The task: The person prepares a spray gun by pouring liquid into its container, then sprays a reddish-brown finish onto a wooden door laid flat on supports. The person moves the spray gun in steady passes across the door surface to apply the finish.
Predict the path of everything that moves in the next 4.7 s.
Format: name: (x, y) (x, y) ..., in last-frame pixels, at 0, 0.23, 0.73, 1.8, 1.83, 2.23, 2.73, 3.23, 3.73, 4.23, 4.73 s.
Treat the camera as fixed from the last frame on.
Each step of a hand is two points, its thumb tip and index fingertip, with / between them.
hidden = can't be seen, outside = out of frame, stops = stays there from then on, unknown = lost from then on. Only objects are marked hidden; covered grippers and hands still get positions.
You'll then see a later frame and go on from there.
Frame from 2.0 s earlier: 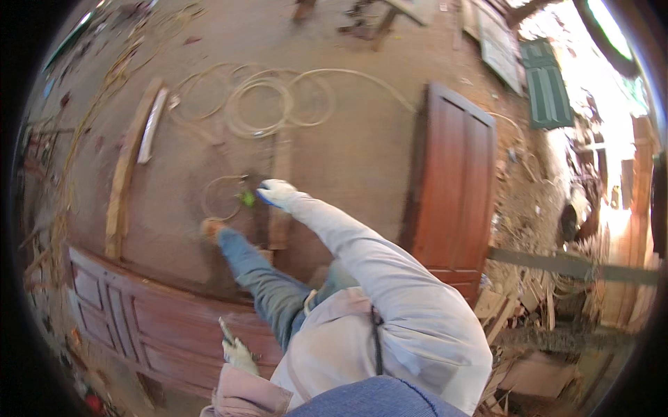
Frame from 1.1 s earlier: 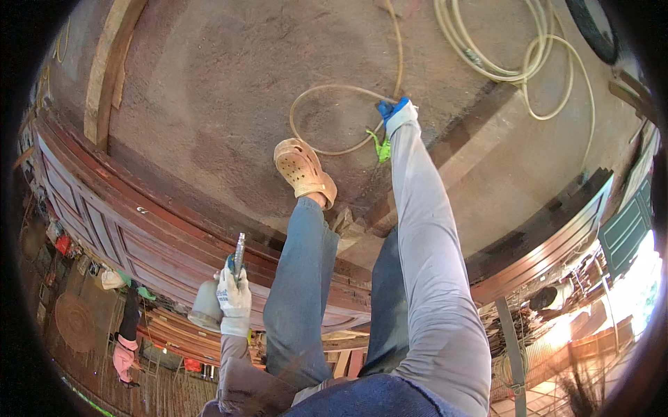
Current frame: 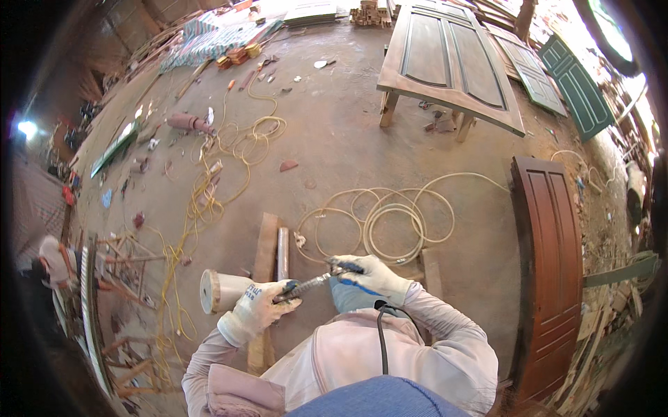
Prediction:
spray gun with white cup: (245, 291) (232, 209) (232, 99) (307, 16) (312, 16) (358, 2) (390, 4) outside outside outside outside
beige air hose: (395, 224) (370, 163) (319, 80) (332, 8) (331, 5) outside outside outside outside outside outside
left hand: (299, 303)/(296, 293) (274, 232)/(278, 224) (242, 121)/(249, 118) (302, 25)/(308, 28) (305, 25)/(311, 27) (333, 7)/(339, 5) (365, 3)/(369, 0) (327, 29)/(324, 31) (383, 8)/(384, 9) (390, 15)/(391, 16) (430, 12)/(434, 11)
right hand: (340, 278)/(331, 259) (324, 223)/(315, 203) (267, 129)/(270, 122) (300, 32)/(305, 23) (303, 29)/(308, 21) (344, 12)/(349, 12) (379, 6)/(384, 6) outside outside outside outside

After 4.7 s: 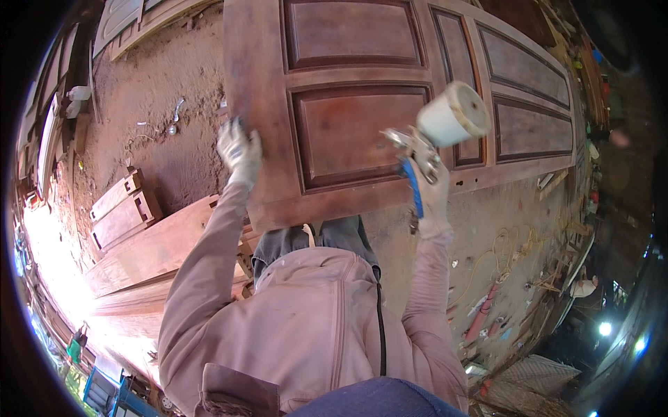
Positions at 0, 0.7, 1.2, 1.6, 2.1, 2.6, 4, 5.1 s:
spray gun with white cup: (433, 132) (401, 6) (460, 17) (451, 25) (455, 31) (454, 42) (457, 69) (430, 123)
beige air hose: (413, 240) (417, 148) (444, 129) (442, 126) (445, 136) (446, 150) (461, 185) (425, 244)
left hand: (253, 133)/(236, 119) (262, 160)/(228, 166) (264, 165)/(230, 169) (265, 164)/(230, 170) (265, 163)/(230, 169) (265, 163)/(230, 167) (263, 159)/(229, 164) (291, 341)/(343, 308)
right hand: (410, 157)/(416, 141) (385, 25)/(381, 19) (440, 23)/(439, 21) (429, 39)/(431, 32) (435, 44)/(433, 40) (435, 57)/(436, 54) (442, 91)/(438, 84) (410, 156)/(409, 142)

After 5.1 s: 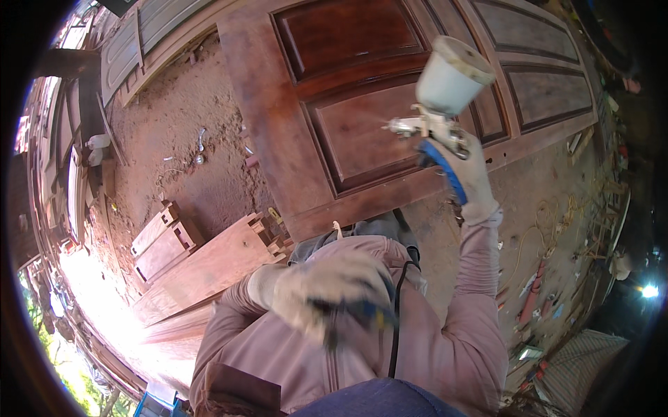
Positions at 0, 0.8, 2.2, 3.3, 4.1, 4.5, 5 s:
spray gun with white cup: (440, 104) (475, 142) (458, 164) (504, 186) (496, 209) (523, 225) (465, 228)
beige air hose: (459, 227) (456, 245) hidden hidden hidden hidden hidden
left hand: (330, 339)/(380, 302) outside/(376, 406) (309, 226)/(309, 222) (307, 232)/(305, 229) (307, 237)/(306, 233) (307, 235)/(305, 231) (310, 242)/(309, 236)
right hand: (428, 142)/(424, 128) (452, 169)/(457, 148) (443, 202)/(443, 181) (479, 213)/(483, 204) (475, 239)/(477, 232) (495, 240)/(503, 229) (443, 262)/(451, 242)

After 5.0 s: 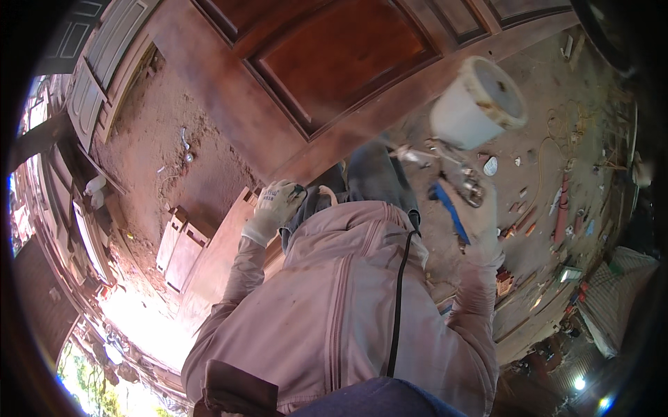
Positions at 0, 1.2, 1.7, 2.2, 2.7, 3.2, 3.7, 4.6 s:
spray gun with white cup: (459, 130) (522, 153) (532, 142) (561, 139) (454, 180) (564, 145) (536, 132) outside
beige air hose: hidden hidden hidden hidden hidden hidden (541, 226) (497, 92)
left hand: (300, 197)/(298, 191) (299, 176)/(297, 171) (334, 213)/(329, 206) (349, 231)/(340, 229) (337, 255)/(337, 253) (336, 241)/(338, 241) (352, 237)/(351, 236) (370, 228)/(372, 227)
right hand: (442, 179)/(447, 152) (491, 179)/(497, 168) (511, 171)/(516, 159) (540, 160)/(546, 147) (452, 220)/(446, 198) (547, 161)/(548, 153) (531, 159)/(528, 144) outside

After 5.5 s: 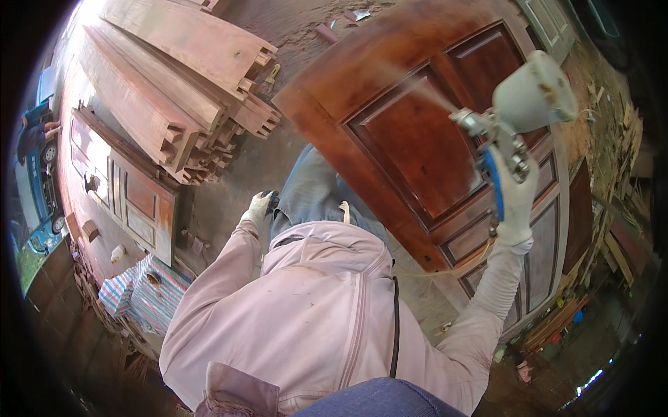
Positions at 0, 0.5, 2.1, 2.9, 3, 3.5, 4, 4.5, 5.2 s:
spray gun with white cup: (509, 117) (441, 142) (574, 20) (576, 52) (584, 49) (555, 90) (598, 75) (585, 79) (593, 220)
beige air hose: (454, 271) (425, 277) (477, 217) (506, 216) (507, 207) (520, 242) (508, 228) (486, 178) (479, 260)
left hand: (273, 192)/(276, 192) (275, 195)/(278, 195) (263, 180)/(264, 182) (267, 180)/(270, 182) (265, 177)/(268, 179) (272, 179)/(274, 178) (269, 180)/(271, 180) (264, 162)/(267, 164) (273, 169)/(275, 165)
right hand: (490, 149)/(495, 131) (427, 187)/(428, 153) (550, 22)/(554, 22) (557, 61)/(560, 59) (563, 53)/(567, 51) (549, 119)/(548, 103) (578, 72)/(577, 72) (574, 66)/(573, 67) (583, 203)/(584, 208)

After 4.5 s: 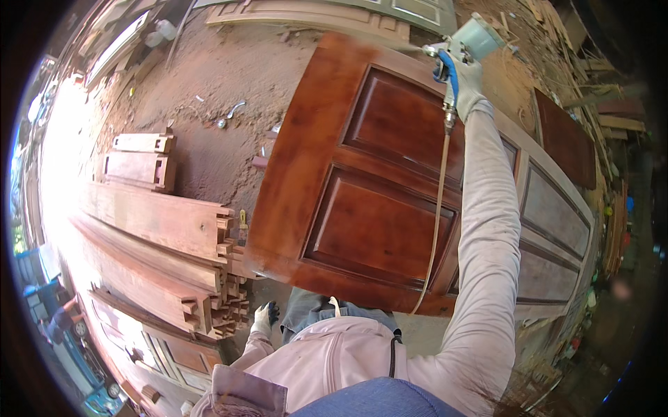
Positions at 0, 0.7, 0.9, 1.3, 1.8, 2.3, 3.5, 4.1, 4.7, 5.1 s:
spray gun with white cup: (460, 50) (569, 152) (548, 126) (458, 45) (537, 122) (573, 174) (512, 107) (517, 137) (533, 202) (549, 190)
beige air hose: (436, 224) (490, 278) (490, 273) (452, 229) (483, 270) (503, 279) (454, 267) (448, 291) (455, 327) (453, 294)
left hand: (271, 301)/(274, 301) (280, 304)/(280, 300) (277, 300)/(279, 299) (260, 298)/(266, 298) (269, 296)/(272, 296) (282, 305)/(284, 300) (258, 290)/(261, 291) (248, 282)/(253, 284) (253, 278)/(256, 280) (257, 277)/(261, 278)
right hand: (442, 50)/(444, 51) (549, 149)/(555, 150) (527, 129)/(532, 127) (440, 50)/(440, 50) (521, 123)/(521, 123) (551, 174)/(558, 174) (495, 109)/(496, 106) (501, 148)/(502, 141) (516, 216)/(516, 204) (528, 189)/(529, 188)

